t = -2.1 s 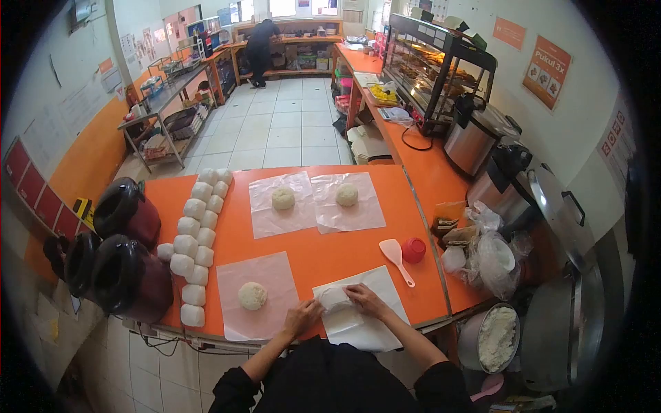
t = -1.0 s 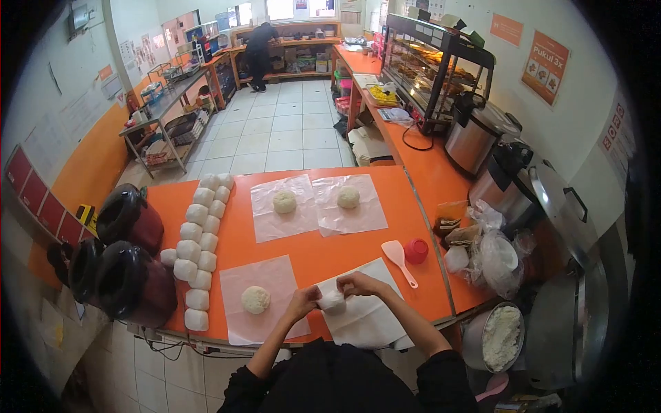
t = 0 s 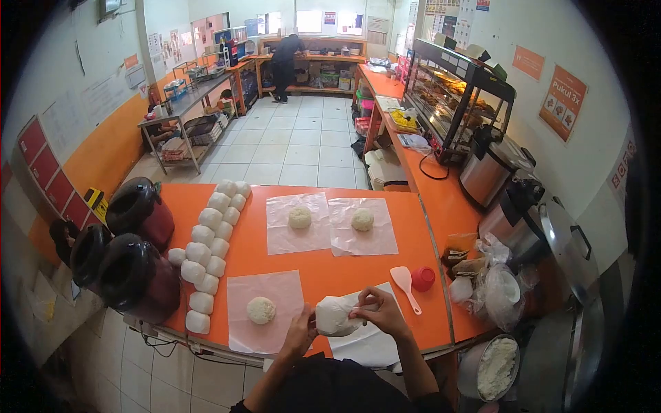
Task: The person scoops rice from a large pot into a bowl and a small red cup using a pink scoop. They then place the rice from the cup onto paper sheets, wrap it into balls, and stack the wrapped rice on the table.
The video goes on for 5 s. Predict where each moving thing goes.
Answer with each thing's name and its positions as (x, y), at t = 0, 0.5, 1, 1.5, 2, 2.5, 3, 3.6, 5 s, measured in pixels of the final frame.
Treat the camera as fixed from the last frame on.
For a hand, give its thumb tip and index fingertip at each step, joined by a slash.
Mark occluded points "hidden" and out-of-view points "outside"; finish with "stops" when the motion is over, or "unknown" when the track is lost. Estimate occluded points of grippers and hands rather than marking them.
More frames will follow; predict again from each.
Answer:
rice ball with white paper wrapper: (337, 316) (307, 305) (299, 307) (248, 341) (198, 316) (195, 293) stops
left hand: (311, 305)/(329, 311) (300, 307)/(300, 291) (290, 311)/(284, 302) (232, 338)/(238, 336) (188, 315)/(187, 318) (185, 286)/(186, 295) (187, 287)/(179, 289) (194, 291)/(176, 289) (243, 310)/(239, 313)
right hand: (350, 314)/(357, 311) (313, 324)/(326, 299) (298, 311)/(302, 302) (285, 346)/(283, 337) (293, 344)/(293, 341) (294, 343)/(293, 341) (301, 348)/(299, 346) (301, 348)/(300, 345) (301, 305)/(305, 314)

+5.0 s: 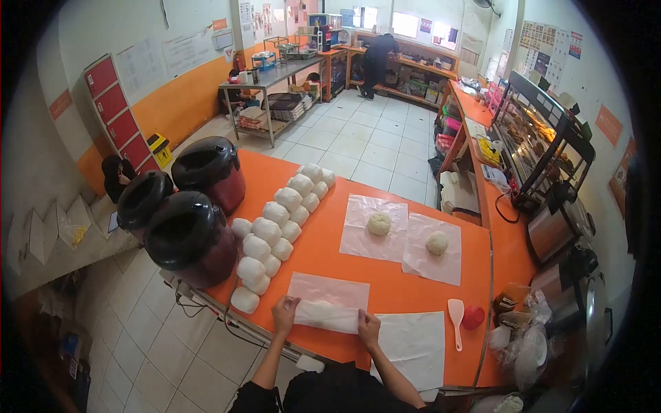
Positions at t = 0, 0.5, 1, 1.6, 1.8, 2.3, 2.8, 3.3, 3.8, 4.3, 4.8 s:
rice ball with white paper wrapper: (324, 309) (325, 311) (322, 308) (322, 315) (318, 315) (322, 322) (332, 322) (317, 323) (320, 332) (320, 328) (330, 345)
left hand: (300, 302)/(294, 304) (309, 315)/(310, 303) (314, 327)/(326, 312) (305, 310)/(312, 302) (300, 315)/(302, 312) (319, 318)/(323, 307) (315, 321)/(322, 311) (302, 326)/(300, 321) (304, 345)/(303, 338) (303, 330)/(304, 321) (314, 349)/(316, 344)
right hand: (359, 312)/(359, 321) (348, 308)/(354, 298) (331, 289)/(332, 279) (327, 319)/(323, 315) (328, 322)/(324, 317) (331, 320)/(334, 311) (352, 306)/(358, 294) (337, 322)/(334, 316) (339, 344)/(337, 336) (334, 324)/(337, 318) (343, 338)/(342, 336)

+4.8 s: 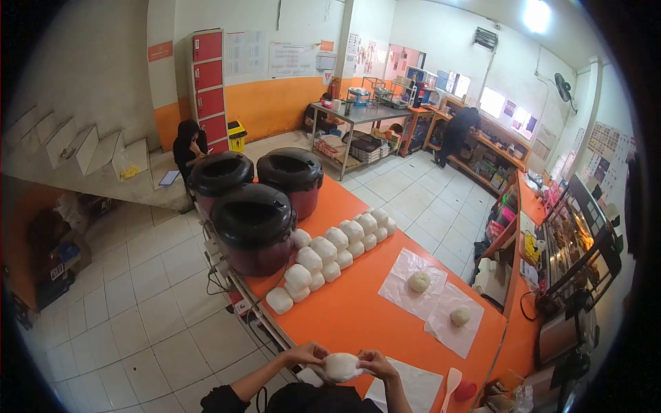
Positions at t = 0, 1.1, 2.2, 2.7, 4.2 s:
rice ball with white paper wrapper: (342, 367) (361, 346) (358, 332) (318, 224) (315, 229)
rice ball with white paper wrapper: (418, 282) (418, 282) (418, 282) (418, 282) (396, 301)
left hand: (327, 364)/(330, 361) (354, 323)/(363, 341) (364, 322)/(357, 322) (321, 217)/(311, 222) (373, 323)/(382, 314)
right hand: (355, 364)/(355, 362) (379, 343)/(384, 341) (370, 323)/(361, 326) (360, 343)/(359, 342) (378, 328)/(380, 326)

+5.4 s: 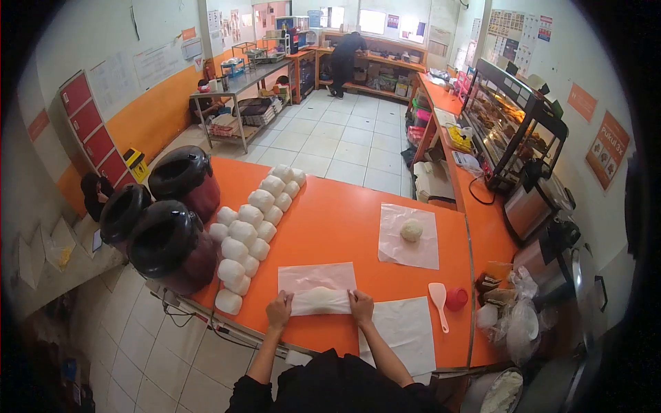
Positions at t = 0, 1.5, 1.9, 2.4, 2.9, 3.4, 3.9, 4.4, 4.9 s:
rice ball with white paper wrapper: (320, 296) (318, 303) (309, 310) (317, 309) (317, 317) (317, 320) (316, 318) (317, 319) (333, 319)
left hand: (292, 296)/(286, 299) (308, 306)/(306, 298) (286, 318)/(281, 317) (310, 305)/(312, 298) (301, 320)/(301, 314) (300, 333)/(302, 323) (299, 321)/(301, 312) (308, 318)/(309, 309) (323, 319)/(329, 312)
right hand: (348, 293)/(353, 297) (323, 304)/(323, 302) (320, 313)/(323, 311) (333, 303)/(329, 296) (334, 319)/(333, 316) (334, 336)/(331, 325) (329, 323)/(330, 319) (328, 320)/(329, 315) (346, 318)/(335, 315)

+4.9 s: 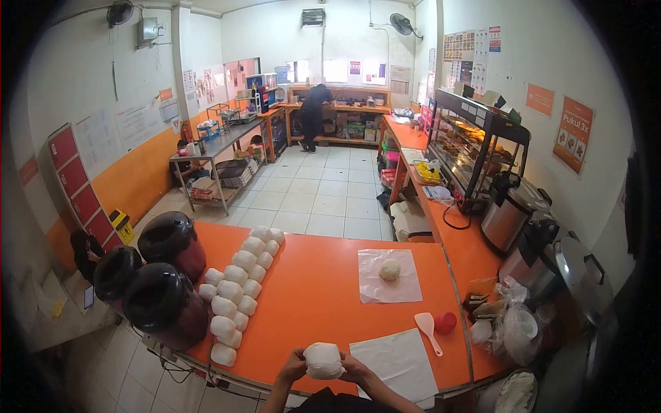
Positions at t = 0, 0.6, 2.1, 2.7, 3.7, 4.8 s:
rice ball with white paper wrapper: (323, 360) (347, 352) (306, 356) (254, 351) stops
rice ball with white paper wrapper: (389, 271) (389, 271) (389, 271) (388, 270) (334, 345) (328, 338)
left hand: (313, 361)/(318, 354) (328, 339)/(343, 345) (292, 346)/(293, 352) (261, 351)/(245, 352) (310, 379)/(311, 374) (335, 357)/(338, 342)
right hand: (334, 357)/(324, 356) (360, 350)/(362, 349) (321, 342)/(324, 344) (370, 302)/(371, 301) (358, 367)/(355, 364) (334, 325)/(331, 314)

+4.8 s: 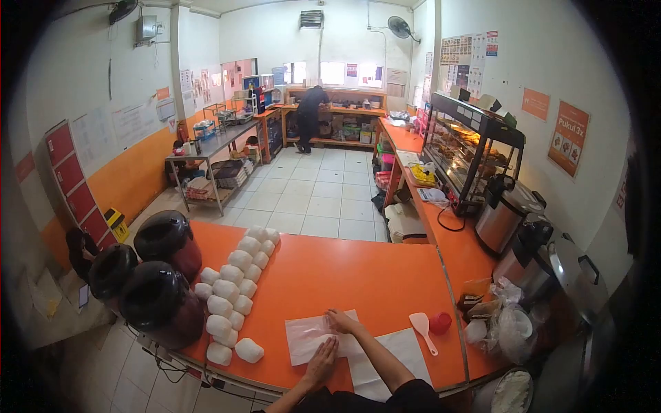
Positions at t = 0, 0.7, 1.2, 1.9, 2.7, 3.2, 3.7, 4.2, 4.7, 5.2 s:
rice ball with white paper wrapper: (324, 338) (327, 345) (323, 358) (330, 361) (329, 364) (332, 368) (328, 364) (330, 366) (328, 370) (323, 354)
left hand: (331, 356)/(334, 341) (326, 349)/(327, 335) (299, 355)/(301, 353) (326, 355)/(327, 347) (316, 372)/(311, 367) (319, 385)/(316, 375) (315, 373)/(309, 367) (319, 368)/(318, 358) (312, 373)/(314, 368) (321, 359)/(323, 346)
right hand: (329, 324)/(326, 314) (330, 338)/(330, 337) (335, 354)/(331, 351) (339, 356)/(330, 350) (341, 358)/(342, 356) (348, 373)/(344, 366) (341, 362)/(340, 356) (335, 356)/(327, 351) (338, 358)/(339, 357) (332, 346)/(332, 348)

